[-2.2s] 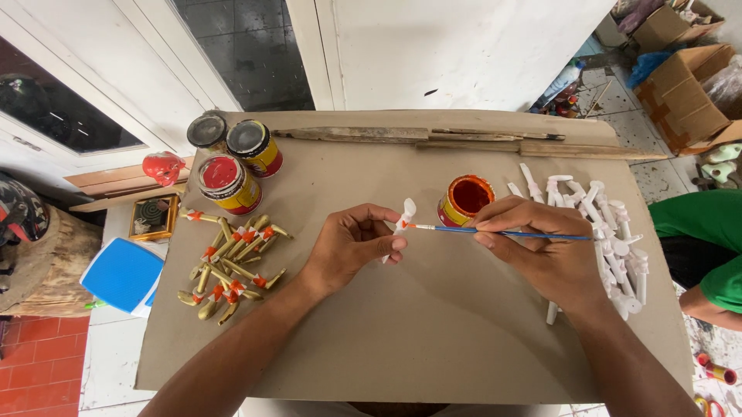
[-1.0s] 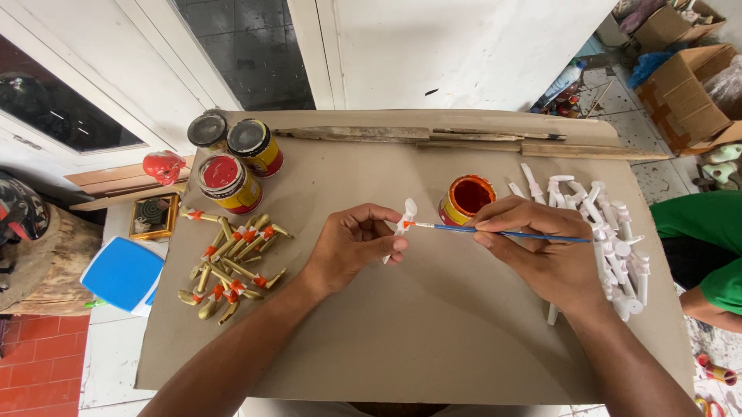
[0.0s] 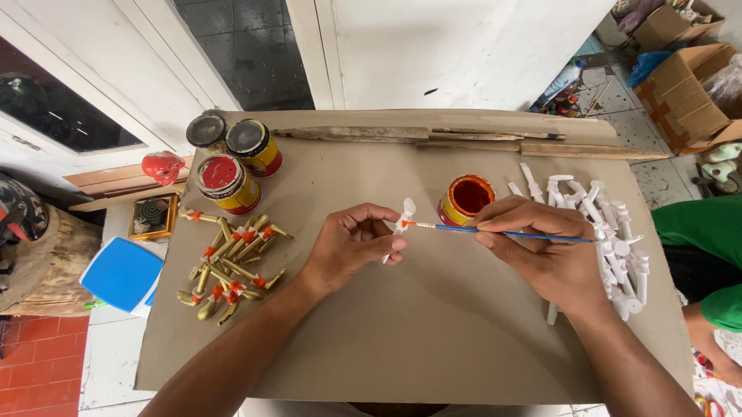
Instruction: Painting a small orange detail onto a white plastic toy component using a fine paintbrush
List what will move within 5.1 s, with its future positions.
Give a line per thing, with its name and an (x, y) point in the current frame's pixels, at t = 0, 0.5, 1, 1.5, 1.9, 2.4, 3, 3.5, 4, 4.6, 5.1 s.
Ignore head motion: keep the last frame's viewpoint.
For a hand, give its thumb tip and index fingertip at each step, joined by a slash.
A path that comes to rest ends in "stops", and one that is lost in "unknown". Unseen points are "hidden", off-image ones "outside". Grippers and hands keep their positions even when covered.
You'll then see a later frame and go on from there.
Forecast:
left hand: (402, 243)/(401, 224) (404, 244)/(402, 224) (404, 243)/(401, 223) (404, 245)/(401, 224) (405, 246)/(402, 224) (406, 248)/(403, 225) (406, 247)/(402, 225) (406, 248)/(402, 225) (407, 248)/(401, 225) (407, 248)/(400, 221) (406, 251)/(389, 234)

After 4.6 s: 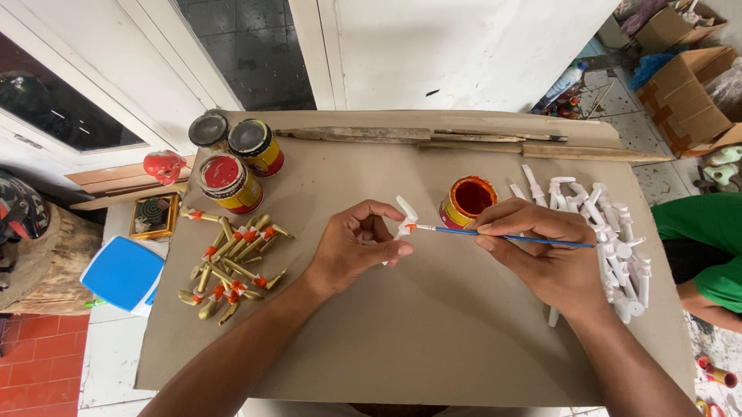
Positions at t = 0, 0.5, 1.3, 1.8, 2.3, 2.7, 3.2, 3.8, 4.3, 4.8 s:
left hand: (409, 249)/(401, 221) (407, 251)/(391, 234) (409, 247)/(387, 238) stops

